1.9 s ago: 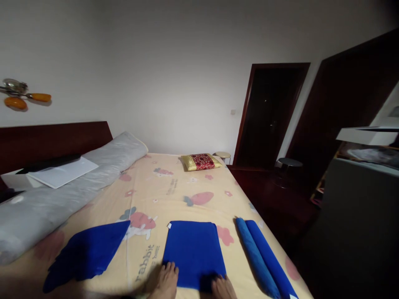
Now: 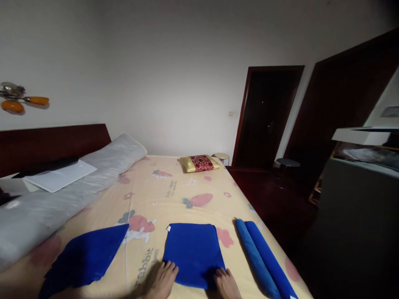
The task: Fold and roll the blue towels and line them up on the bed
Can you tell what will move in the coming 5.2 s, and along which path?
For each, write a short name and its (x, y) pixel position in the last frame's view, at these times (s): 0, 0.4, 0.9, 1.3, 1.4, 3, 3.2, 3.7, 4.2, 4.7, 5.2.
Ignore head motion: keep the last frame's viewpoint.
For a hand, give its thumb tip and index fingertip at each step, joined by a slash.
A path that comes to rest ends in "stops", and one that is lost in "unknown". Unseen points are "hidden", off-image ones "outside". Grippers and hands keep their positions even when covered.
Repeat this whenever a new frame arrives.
blue towel with white tag: (193, 254) (191, 261) (191, 262) (192, 260) (192, 260) (192, 258) (191, 261) (192, 265) (191, 264) (191, 263) (191, 267)
left hand: (166, 279)/(177, 268) (176, 298)/(184, 276) (170, 289)/(177, 271) (166, 277)/(179, 264) (166, 280)/(181, 267) (167, 283)/(180, 269) (168, 281)/(177, 270) (183, 295)/(194, 279) (171, 281)/(173, 264) (182, 289)/(190, 276) (189, 297)/(192, 278)
right hand: (218, 280)/(213, 280) (211, 294)/(208, 274) (223, 289)/(213, 270) (215, 285)/(205, 270) (216, 283)/(206, 276) (219, 280)/(212, 275) (218, 288)/(212, 277) (206, 295)/(195, 279) (219, 290)/(214, 268) (214, 285)/(206, 277) (206, 292)/(198, 279)

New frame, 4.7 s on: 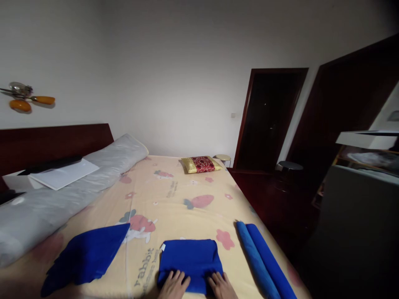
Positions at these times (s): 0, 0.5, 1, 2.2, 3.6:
blue towel with white tag: (191, 265) (191, 269) (192, 271) (191, 273) (190, 276)
left hand: (182, 290)/(190, 278) (188, 298)/(192, 280) outside/(178, 267) (187, 298)/(195, 281) (181, 290)/(184, 275)
right hand: (214, 288)/(205, 279) (205, 295)/(198, 281) outside/(213, 272) (204, 296)/(193, 282) (207, 298)/(200, 277)

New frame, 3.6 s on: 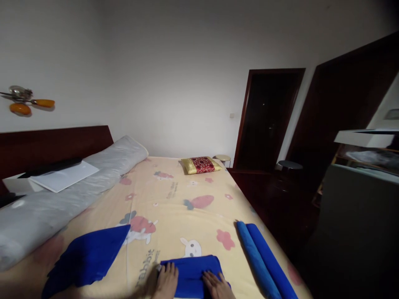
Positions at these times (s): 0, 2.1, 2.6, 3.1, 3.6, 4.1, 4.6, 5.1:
left hand: (182, 291)/(185, 276) (161, 263)/(165, 261) (163, 267)/(167, 255) (193, 297)/(199, 284) (184, 298)/(191, 278) (173, 289)/(178, 268) (169, 286)/(173, 279) (180, 293)/(190, 275)

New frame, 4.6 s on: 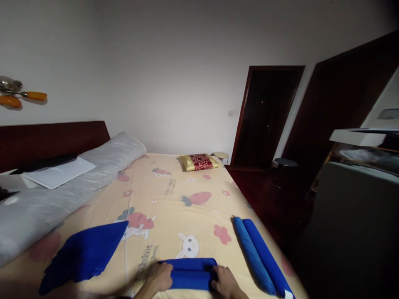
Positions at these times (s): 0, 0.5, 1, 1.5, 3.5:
blue towel with white tag: (189, 274) (187, 269) (189, 268) (190, 272) (218, 267)
left hand: (167, 280)/(171, 273) (178, 286)/(187, 268) (167, 278)/(176, 261) (169, 276)/(177, 261) (192, 295)/(197, 291)
right hand: (217, 283)/(212, 270) (205, 279)/(201, 270) (215, 274)/(206, 264) (217, 278)/(205, 260) (228, 256)/(225, 251)

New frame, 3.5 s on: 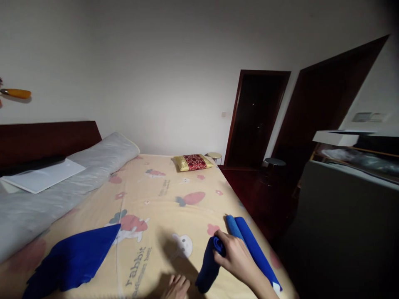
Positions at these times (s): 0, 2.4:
left hand: (185, 294)/(191, 290) (157, 274)/(164, 264)

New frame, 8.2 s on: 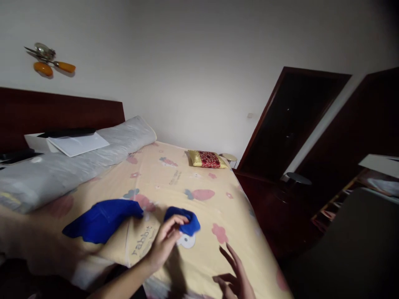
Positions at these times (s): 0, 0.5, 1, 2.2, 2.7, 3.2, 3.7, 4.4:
long blue towel: (183, 221) (199, 277) (196, 295) (198, 281) (191, 273) (190, 260) (188, 262) (187, 263)
left hand: (180, 228)/(181, 225) (191, 245)/(188, 250) (201, 273)/(196, 277) (190, 242)/(186, 248) (158, 246)/(163, 235) (144, 219)/(140, 222) (138, 215)/(138, 217) (131, 212)/(130, 217)
right hand: (217, 270)/(226, 244) (205, 278)/(202, 268) (202, 292)/(199, 293) (223, 261)/(223, 271) (239, 277)/(239, 275) (250, 271)/(250, 269) (258, 271)/(256, 273) (265, 283)/(262, 284)

